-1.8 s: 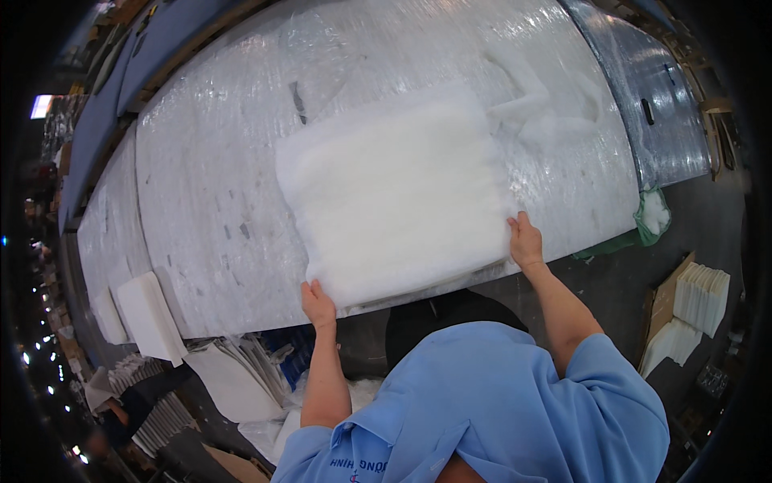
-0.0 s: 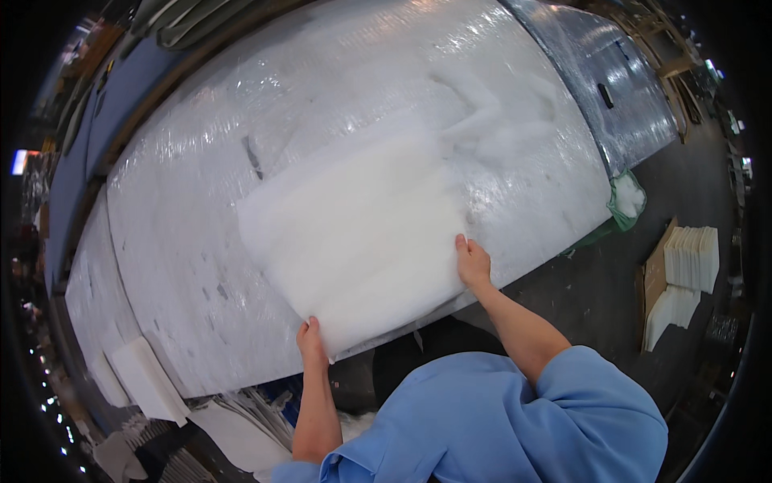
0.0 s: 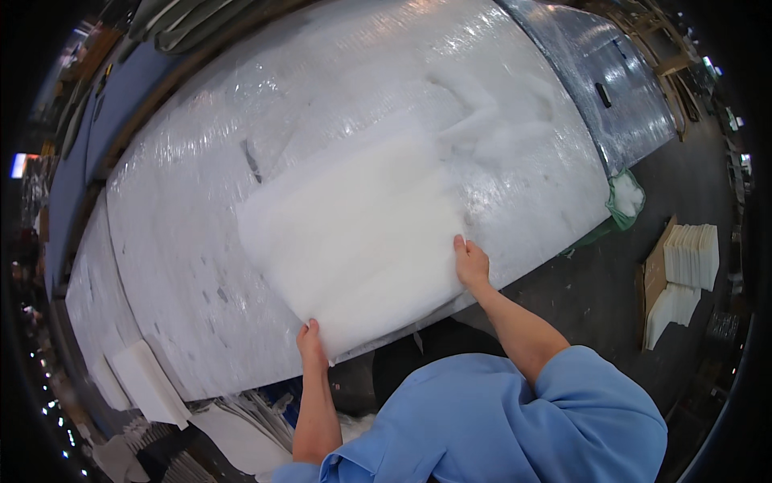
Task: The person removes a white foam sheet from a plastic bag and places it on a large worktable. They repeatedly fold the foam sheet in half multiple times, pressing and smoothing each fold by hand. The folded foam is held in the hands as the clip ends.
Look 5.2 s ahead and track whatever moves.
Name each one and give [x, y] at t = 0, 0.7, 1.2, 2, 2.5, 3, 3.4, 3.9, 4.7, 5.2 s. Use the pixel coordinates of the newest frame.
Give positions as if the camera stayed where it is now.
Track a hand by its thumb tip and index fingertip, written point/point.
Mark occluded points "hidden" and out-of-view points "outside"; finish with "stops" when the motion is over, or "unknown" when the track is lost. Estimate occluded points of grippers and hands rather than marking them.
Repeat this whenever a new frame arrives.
left hand: [313, 315]/[320, 316] [267, 267]/[279, 269] [271, 270]/[279, 274] [252, 226]/[260, 230] [252, 235]/[258, 242] [250, 267]/[252, 265] [280, 258]/[284, 262] [279, 253]/[285, 255] [289, 274]/[296, 282] [267, 282]/[265, 284]
right hand: [456, 235]/[459, 252] [445, 174]/[444, 185] [448, 181]/[446, 189] [420, 129]/[424, 145] [427, 142]/[435, 153] [439, 149]/[441, 146] [415, 162]/[425, 162] [425, 148]/[428, 174] [432, 182]/[434, 197] [454, 160]/[455, 176]

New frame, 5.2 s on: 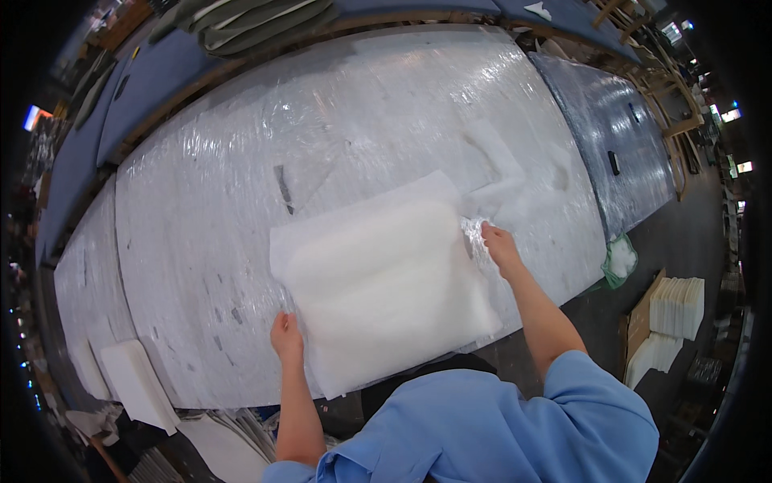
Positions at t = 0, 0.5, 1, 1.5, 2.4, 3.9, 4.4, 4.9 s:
left hand: [289, 309]/[285, 310] [319, 330]/[326, 335] [302, 340]/[294, 335] [330, 342]/[336, 345] [335, 358]/[339, 361] [318, 335]/[322, 340] [280, 269]/[294, 274] [284, 262]/[293, 267]
right hand: [481, 220]/[478, 233] [466, 256]/[465, 272] [493, 250]/[487, 265] [481, 271]/[475, 287] [484, 287]/[475, 300] [490, 257]/[482, 280] [472, 209]/[464, 218] [452, 195]/[452, 202]

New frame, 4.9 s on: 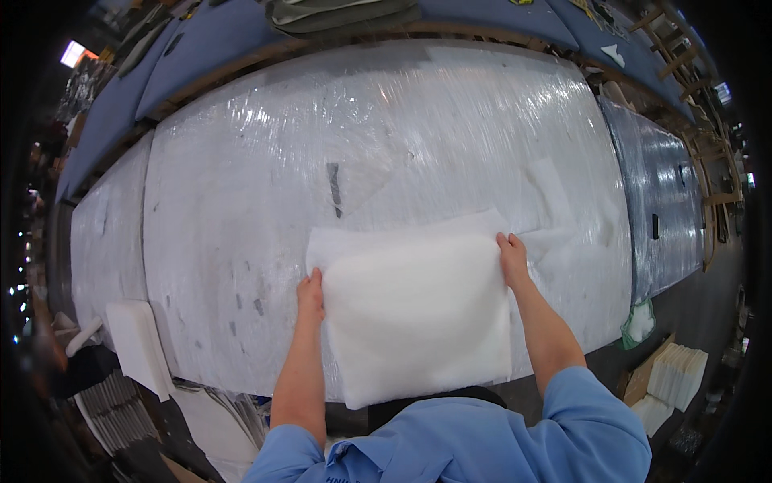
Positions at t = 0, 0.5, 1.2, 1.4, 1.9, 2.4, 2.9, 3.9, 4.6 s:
white foam pad wrapped in batting: [415, 309] [424, 340] [395, 391] [400, 374] [411, 406] [411, 420] [411, 412] [408, 391] [409, 405]
left hand: [316, 265]/[323, 271] [285, 336]/[299, 326] [238, 399]/[228, 374] outside/[226, 481] [390, 461]/[372, 456] [389, 455]/[373, 447] [371, 453]/[355, 433] [439, 445]/[426, 435] [431, 439]/[419, 423]
right hand: [498, 230]/[495, 236] [557, 293]/[550, 300] [553, 378]/[543, 383] [554, 383]/[544, 388] [564, 396]/[566, 384] [438, 447]/[455, 433] [441, 430]/[458, 419] [432, 409]/[447, 392] [456, 422]/[465, 403]

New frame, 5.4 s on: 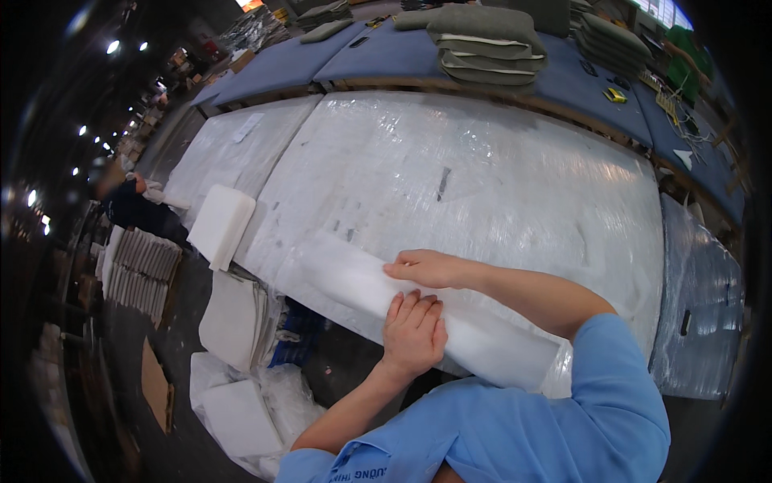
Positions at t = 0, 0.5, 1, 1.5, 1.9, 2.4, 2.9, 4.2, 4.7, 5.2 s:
white foam pad wrapped in batting: [425, 316] [411, 318] [418, 320] [433, 323] [435, 316] [430, 316] [421, 321] [416, 323] [405, 322] [406, 323]
left hand: [441, 322]/[441, 302] [418, 326]/[421, 309] [396, 307]/[397, 289] [446, 328]/[448, 311] [449, 323]/[448, 307] [441, 323]/[443, 303] [420, 322]/[424, 303] [410, 323]/[403, 286] [399, 320]/[389, 287] [391, 315]/[386, 289]
right hand: [387, 271]/[397, 281] [370, 276]/[371, 285] [410, 283]/[419, 303] [427, 290]/[429, 302] [479, 315]/[489, 327] [438, 297]/[442, 317] [439, 314]/[448, 323] [390, 265]/[387, 281] [379, 288]/[384, 291] [397, 273]/[402, 273]

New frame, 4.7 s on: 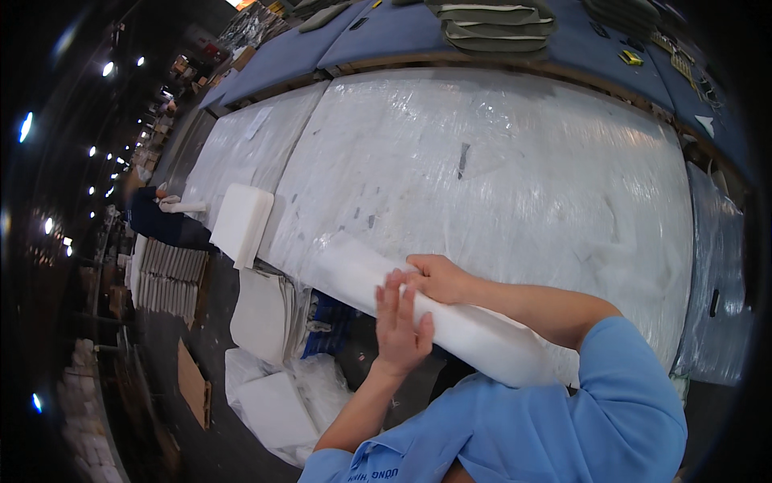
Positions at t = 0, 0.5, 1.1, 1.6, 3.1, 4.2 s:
white foam pad wrapped in batting: [429, 314] [431, 313] [430, 313] [433, 315] [458, 315] [466, 318]
left hand: [422, 314]/[409, 280] [414, 309]/[408, 281] [396, 299]/[387, 271] [381, 290]/[379, 271] [438, 297]/[436, 275] [504, 348]/[518, 324]
right hand: [401, 280]/[407, 281] [421, 260]/[425, 259] [370, 268]/[377, 276] [373, 248]/[376, 258] [470, 275]/[470, 275] [520, 299]/[517, 292]

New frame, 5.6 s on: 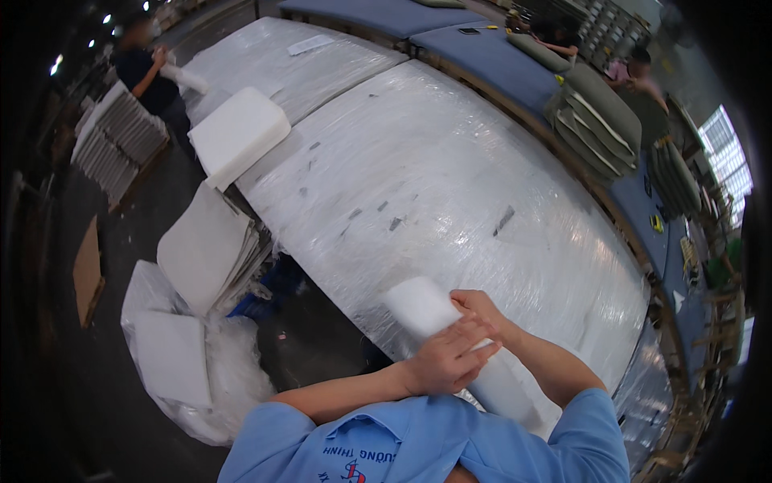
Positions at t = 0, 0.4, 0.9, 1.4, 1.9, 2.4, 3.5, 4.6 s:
white foam pad wrapped in batting: [466, 350] [458, 345] [462, 348] [488, 346] [497, 324] [487, 322] [491, 333] [481, 326]
left hand: [478, 358]/[497, 344] [480, 370]/[495, 356] [398, 343]/[414, 353] [480, 329]/[487, 319] [498, 371]/[488, 335] [476, 340]/[517, 325] [521, 348]/[510, 332] [479, 267]/[477, 256]
right hand: [446, 294]/[451, 306] [442, 284]/[448, 298] [442, 292]/[444, 307] [479, 295]/[472, 309] [518, 321]/[500, 326] [507, 320]/[500, 322] [522, 381]/[511, 390] [503, 357]/[516, 361]

